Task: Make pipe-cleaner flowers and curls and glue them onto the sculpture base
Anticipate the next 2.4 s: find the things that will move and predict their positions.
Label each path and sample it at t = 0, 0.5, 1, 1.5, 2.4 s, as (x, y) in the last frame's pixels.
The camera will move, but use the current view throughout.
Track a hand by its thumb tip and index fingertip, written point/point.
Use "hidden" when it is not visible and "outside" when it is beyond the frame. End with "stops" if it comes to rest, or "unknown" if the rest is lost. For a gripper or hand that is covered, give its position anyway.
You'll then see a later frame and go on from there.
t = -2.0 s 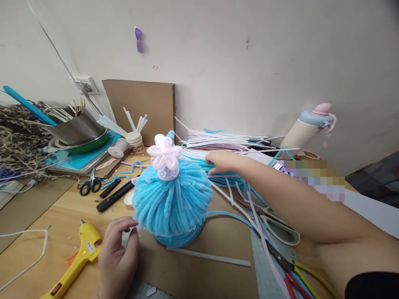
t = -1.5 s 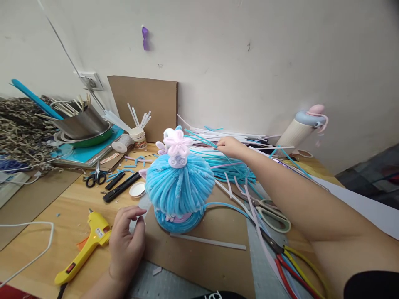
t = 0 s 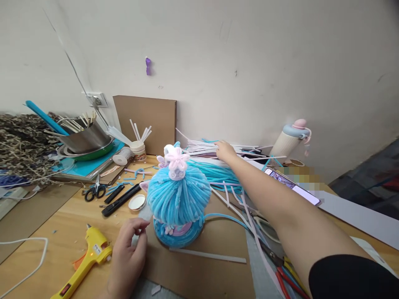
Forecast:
white pipe cleaner: hidden hidden hidden (204, 146) (222, 136)
right hand: (213, 150)/(213, 147) (209, 156)/(209, 154) (211, 151)/(211, 147) (211, 148)/(212, 145) (239, 110)/(235, 111)

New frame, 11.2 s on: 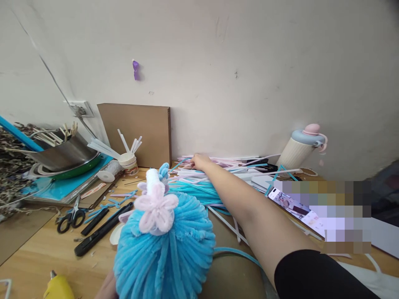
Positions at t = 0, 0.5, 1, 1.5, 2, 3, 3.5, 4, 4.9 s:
pink pipe cleaner: hidden (204, 145) (217, 170) (243, 215) hidden hidden hidden outside outside

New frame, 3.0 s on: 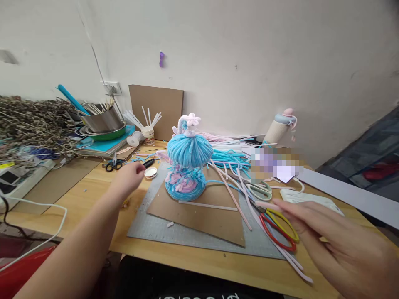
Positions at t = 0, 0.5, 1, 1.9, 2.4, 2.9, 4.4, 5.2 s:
translucent hot glue stick: (208, 205) (220, 201) (228, 189) (228, 193) (242, 219) (244, 226) (233, 204) (227, 197)
pink pipe cleaner: (287, 218) (262, 219) (240, 199) (238, 205) (246, 216) (250, 216) (248, 215) (248, 210)
left hand: (145, 173)/(146, 174) (209, 202)/(212, 205) (230, 194)/(227, 194) (228, 195)/(225, 200) (239, 222)/(231, 221) (243, 230)/(232, 229) (227, 207)/(223, 209) (225, 198)/(218, 204)
right hand: (293, 224)/(277, 206) (255, 216)/(247, 217) (231, 195)/(230, 203) (225, 198)/(224, 204) (242, 222)/(247, 229) (241, 220)/(245, 226) (231, 210)/(228, 215) (235, 204)/(232, 209)

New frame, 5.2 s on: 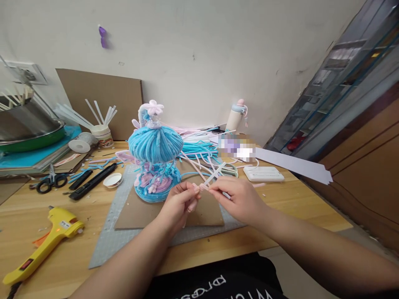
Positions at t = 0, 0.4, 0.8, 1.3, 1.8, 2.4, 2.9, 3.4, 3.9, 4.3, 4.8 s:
translucent hot glue stick: (203, 186) (217, 218) (204, 192) (208, 194) (222, 216) (204, 209) (200, 214) (199, 214) (205, 215) stops
pink pipe cleaner: (223, 194) (226, 208) (227, 187) (221, 199) (218, 213) (215, 202) (210, 200) (214, 194) (214, 198) stops
left hand: (201, 188)/(196, 196) (220, 219)/(208, 217) (206, 191)/(198, 199) (201, 199)/(197, 200) (214, 216)/(212, 221) (215, 198)/(208, 198) (206, 192)/(202, 197) (207, 193)/(203, 196) (211, 193)/(206, 196) (212, 195)/(206, 199) (210, 192)/(206, 196)
right hand: (211, 191)/(209, 196) (222, 212)/(228, 211) (214, 193)/(218, 199) (207, 197)/(208, 200) (216, 222)/(206, 215) (206, 206)/(214, 211) (208, 203)/(205, 200) (211, 201)/(207, 202) (209, 198)/(211, 201) (213, 205)/(213, 211) (214, 200)/(211, 202)

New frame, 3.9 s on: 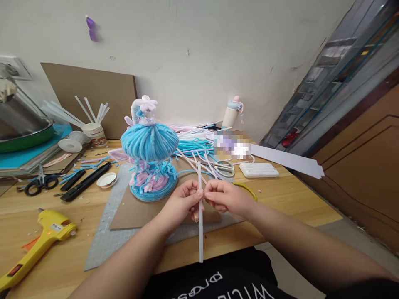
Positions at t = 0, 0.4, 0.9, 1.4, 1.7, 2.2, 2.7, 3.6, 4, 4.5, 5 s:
translucent hot glue stick: (201, 213) (201, 216) (200, 214) (202, 211) (201, 216) (205, 197) (207, 205) (144, 195) (119, 191) (123, 191) (123, 191)
pink pipe cleaner: (210, 195) (208, 196) (209, 195) (209, 195) (208, 195) (218, 198) (229, 218) (223, 202) (217, 212) (220, 199) (230, 183)
left hand: (207, 190)/(202, 193) (208, 193)/(202, 196) (206, 189)/(202, 194) (206, 189)/(202, 193) (207, 191)/(200, 197) (211, 194)/(206, 193) (213, 205)/(206, 211) unknown
right hand: (205, 195)/(208, 198) (210, 202)/(210, 208) (210, 197)/(207, 200) (205, 194)/(207, 201) (208, 201)/(208, 206) (210, 186)/(210, 195) (211, 194)/(213, 197) (207, 190)/(199, 185) (201, 202)/(198, 197) (202, 187)/(206, 184) (206, 183)/(200, 184)

